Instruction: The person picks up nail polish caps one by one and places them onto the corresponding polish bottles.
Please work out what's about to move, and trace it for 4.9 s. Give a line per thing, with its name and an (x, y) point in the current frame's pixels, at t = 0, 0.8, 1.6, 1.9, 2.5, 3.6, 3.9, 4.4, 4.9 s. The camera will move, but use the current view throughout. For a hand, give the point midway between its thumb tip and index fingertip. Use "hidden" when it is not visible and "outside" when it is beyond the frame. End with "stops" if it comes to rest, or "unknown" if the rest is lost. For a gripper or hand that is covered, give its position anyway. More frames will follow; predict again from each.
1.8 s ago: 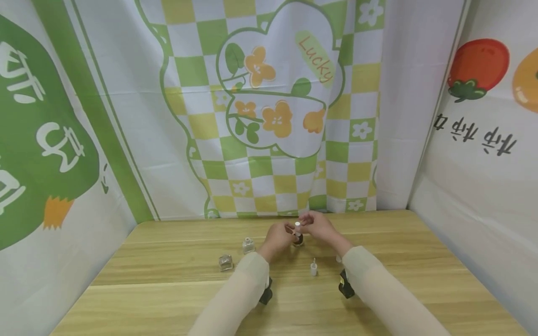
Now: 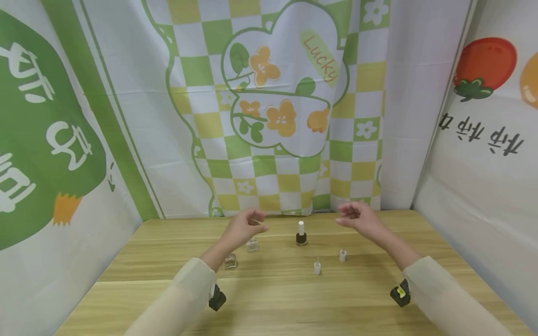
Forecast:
small glass nail polish bottle: (230, 262) (230, 262) (230, 262) (230, 262) (230, 261) (230, 262) (230, 260) (229, 257) (228, 251)
white nail polish brush cap: (343, 256) (343, 256) (343, 256) (343, 256) (344, 256) (343, 255) (343, 254) (344, 249) (346, 240)
left hand: (260, 221) (229, 230) (221, 248) (223, 253) (225, 259) (224, 259) (225, 259) (224, 256) (222, 250)
right hand: (329, 214) (343, 226) (343, 244) (338, 249) (335, 254) (333, 255) (334, 253) (334, 248) (336, 241)

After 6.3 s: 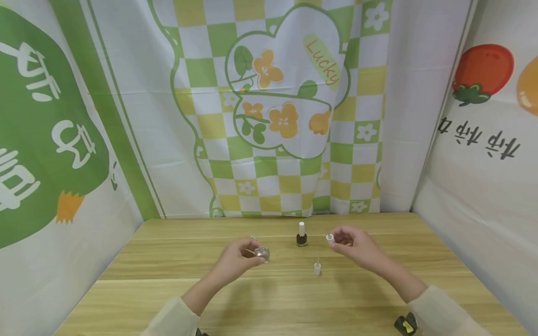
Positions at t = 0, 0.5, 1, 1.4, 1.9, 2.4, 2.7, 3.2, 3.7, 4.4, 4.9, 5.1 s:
small glass nail polish bottle: (262, 254) (276, 261) (286, 268) (290, 271) (290, 272) (290, 273) (290, 274) (292, 275) (293, 275) stops
white nail polish brush cap: (330, 240) (323, 245) (317, 254) (316, 258) (315, 262) (314, 264) (313, 265) (311, 265) (308, 264) (304, 267) stops
left hand: (258, 253) (271, 258) (281, 266) (285, 270) (286, 270) (286, 271) (286, 272) (287, 274) (289, 275) stops
right hand: (321, 240) (313, 246) (305, 254) (304, 259) (303, 263) (302, 266) (302, 266) (301, 266) (296, 265) (293, 268) stops

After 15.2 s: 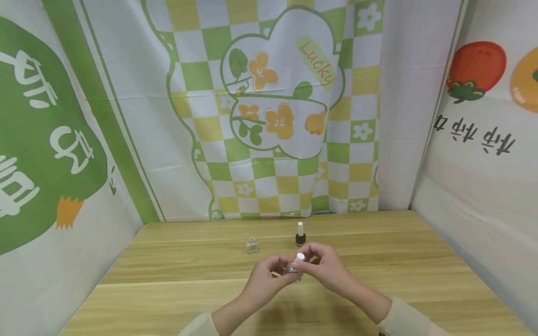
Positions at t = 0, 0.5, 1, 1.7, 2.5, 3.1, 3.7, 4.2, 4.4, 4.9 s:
small glass nail polish bottle: (294, 272) (294, 272) (293, 270) (294, 270) (293, 270) (294, 270) (294, 270) (293, 263) (292, 261) (290, 254)
white nail polish brush cap: (299, 259) (299, 259) (297, 258) (298, 258) (297, 258) (298, 258) (298, 258) (297, 252) (297, 249) (295, 242)
left hand: (290, 267) (290, 267) (288, 267) (290, 267) (289, 267) (289, 267) (289, 266) (289, 259) (288, 257) (285, 250)
right hand: (287, 260) (288, 260) (287, 258) (288, 259) (287, 257) (287, 259) (287, 259) (287, 252) (286, 249) (284, 242)

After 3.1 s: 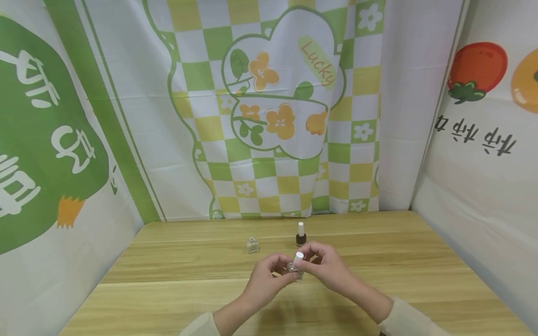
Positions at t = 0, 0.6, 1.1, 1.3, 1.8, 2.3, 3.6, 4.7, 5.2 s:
small glass nail polish bottle: (294, 270) (294, 270) (294, 263) (293, 261) (291, 254) (289, 250) (282, 255) (281, 263) (281, 264)
white nail polish brush cap: (298, 258) (299, 258) (298, 252) (297, 249) (295, 242) (291, 240) (284, 244) (282, 250) (280, 251)
left hand: (290, 267) (290, 266) (290, 259) (289, 257) (286, 250) (284, 247) (277, 252) (274, 257) (272, 259)
right hand: (288, 259) (288, 259) (288, 252) (287, 249) (285, 242) (282, 239) (275, 243) (272, 250) (270, 251)

